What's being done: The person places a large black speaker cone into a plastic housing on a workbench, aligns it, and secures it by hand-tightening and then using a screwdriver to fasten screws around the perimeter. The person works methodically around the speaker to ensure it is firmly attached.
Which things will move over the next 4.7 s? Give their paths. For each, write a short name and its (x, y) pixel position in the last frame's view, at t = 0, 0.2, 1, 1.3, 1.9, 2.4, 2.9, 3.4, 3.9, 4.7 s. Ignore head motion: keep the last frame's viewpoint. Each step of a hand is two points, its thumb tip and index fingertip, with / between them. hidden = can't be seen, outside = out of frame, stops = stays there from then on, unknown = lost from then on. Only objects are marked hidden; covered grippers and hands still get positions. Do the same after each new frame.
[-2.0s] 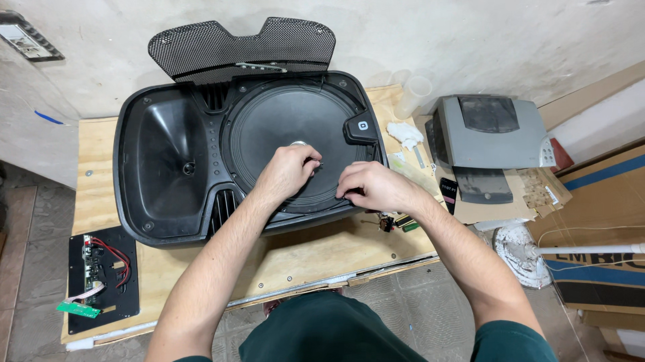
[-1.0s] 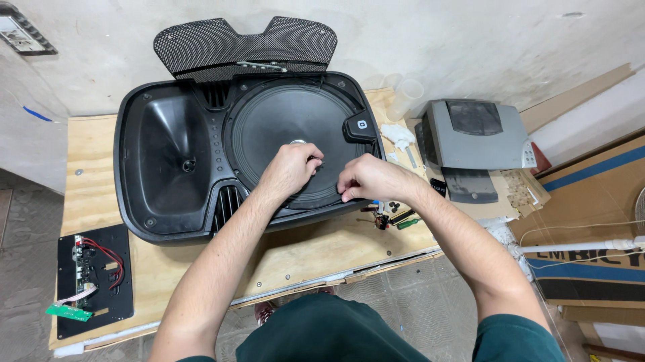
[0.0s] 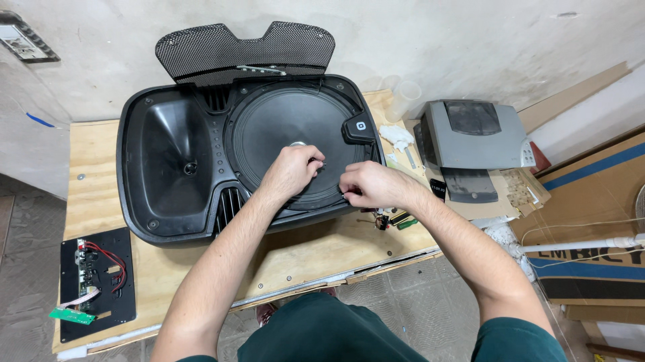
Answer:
small silver screw: hidden hidden (254, 164) (234, 167) hidden hidden hidden hidden hidden hidden
left hand: (318, 164)/(322, 162) (319, 162)/(323, 159) (228, 144)/(233, 134) (222, 142)/(223, 133) (220, 139)/(221, 131) (220, 140)/(221, 130) (220, 139)/(220, 130) (219, 138)/(220, 130) (219, 138)/(220, 130) (294, 125)/(300, 119)
right hand: (347, 197)/(347, 194) (343, 197)/(344, 189) (256, 167)/(251, 163) (236, 168)/(230, 165) (235, 171)/(230, 170) (237, 173)/(235, 172) (236, 173)/(235, 169) (238, 175)/(237, 169) (236, 175)/(234, 169) (298, 122)/(303, 117)

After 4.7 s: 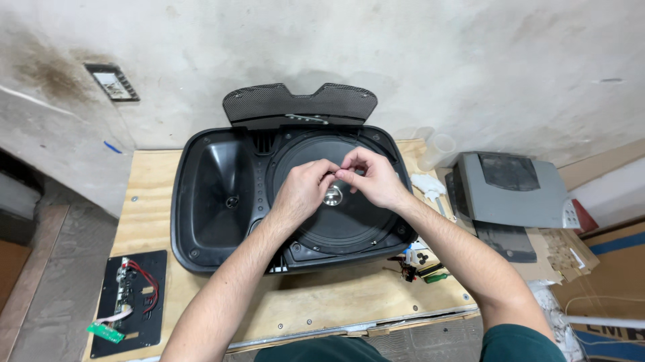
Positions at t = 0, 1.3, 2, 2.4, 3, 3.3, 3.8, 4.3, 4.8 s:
small silver screw: (337, 173) (395, 194) hidden hidden hidden hidden hidden hidden hidden
left hand: (333, 176)/(340, 172) (356, 185)/(361, 185) stops
right hand: (337, 173)/(341, 168) (404, 196)/(399, 197) (400, 202)/(401, 206) (404, 203)/(398, 207) (399, 199)/(401, 206) (396, 198)/(399, 205) stops

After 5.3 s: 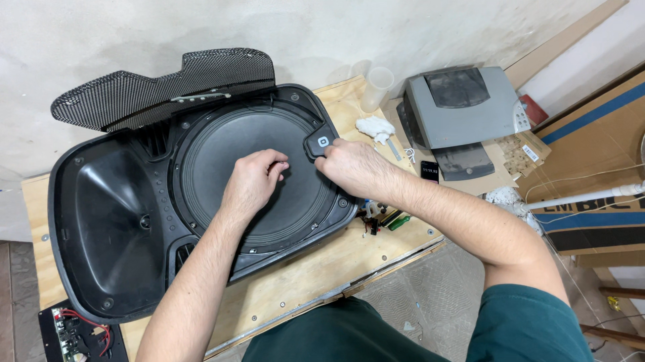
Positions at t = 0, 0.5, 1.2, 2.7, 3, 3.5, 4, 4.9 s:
small silver screw: hidden hidden hidden (287, 183) (255, 175) (213, 151) hidden hidden
left hand: (281, 164)/(285, 160) (283, 164)/(286, 160) (280, 163)/(284, 160) (283, 177)/(288, 171) (262, 173)/(264, 163) (181, 155)/(176, 151) (169, 152)/(173, 147) (180, 163)/(179, 162)
right hand: (333, 168)/(330, 168) (332, 168)/(331, 170) (334, 169)/(333, 171) (283, 197)/(280, 174) (255, 191)/(251, 179) (219, 149)/(209, 147) (210, 189)/(202, 189) (207, 193)/(196, 188)

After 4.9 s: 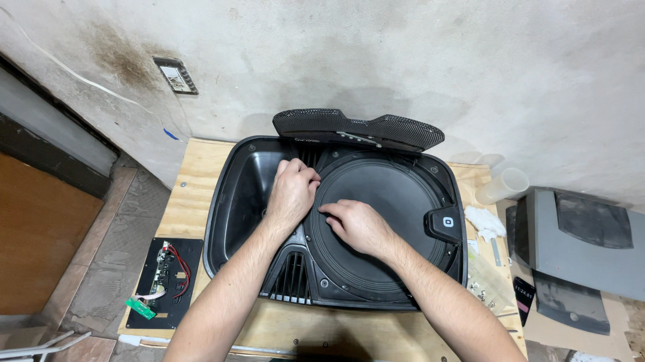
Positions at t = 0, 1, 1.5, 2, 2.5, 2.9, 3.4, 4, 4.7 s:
left hand: (316, 183)/(316, 182) (314, 185)/(313, 187) (314, 189)/(313, 191) (312, 189)/(313, 188) (308, 193)/(316, 178) (308, 194)/(315, 186) (309, 191)/(314, 189) stops

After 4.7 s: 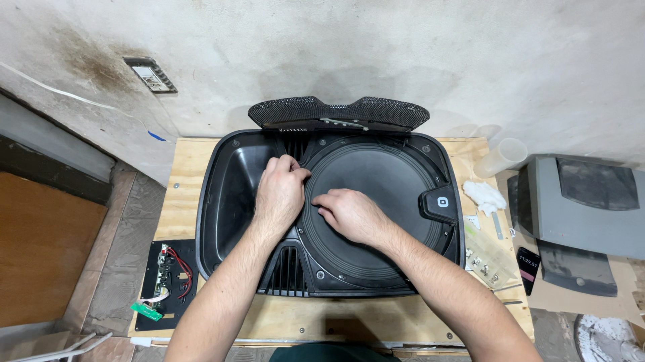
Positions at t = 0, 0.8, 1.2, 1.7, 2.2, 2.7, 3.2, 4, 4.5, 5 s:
left hand: (299, 179)/(307, 177) (304, 179)/(306, 171) (318, 178)/(317, 166) (396, 238)/(400, 205) (396, 239)/(399, 207) (397, 240)/(398, 207) (395, 239)/(398, 208) (398, 240)/(398, 208) (407, 290)/(407, 254) (402, 302)/(409, 269)
right hand: (320, 209)/(316, 203) (321, 208)/(316, 203) (353, 172)/(343, 168) (456, 169)/(451, 161) (448, 172)/(446, 174) (445, 164)/(441, 171) (439, 176)/(435, 174) (420, 205)/(420, 202) (427, 291)/(425, 284) (495, 323)/(496, 318)

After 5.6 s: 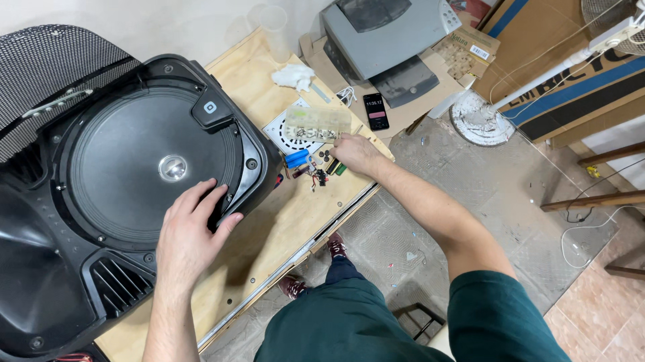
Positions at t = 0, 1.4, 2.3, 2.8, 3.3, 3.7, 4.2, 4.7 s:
black and yellow screwdriver: (334, 166) (156, 15) (157, 22) (159, 27) (146, 29) (147, 34) stops
left hand: (240, 216)/(226, 188) (175, 87)/(177, 71) (196, 77)/(196, 65) (198, 76)/(194, 67) (194, 79)/(192, 64) (195, 74)/(199, 70) (195, 77)/(200, 73) (194, 77)/(198, 76)
right hand: (340, 153)/(338, 157) (156, 33)/(148, 2) (163, 38)/(153, 14) (162, 45)/(157, 20) (145, 33)/outside (138, 32)/outside (136, 40)/(123, 5) (136, 44)/(106, 6)

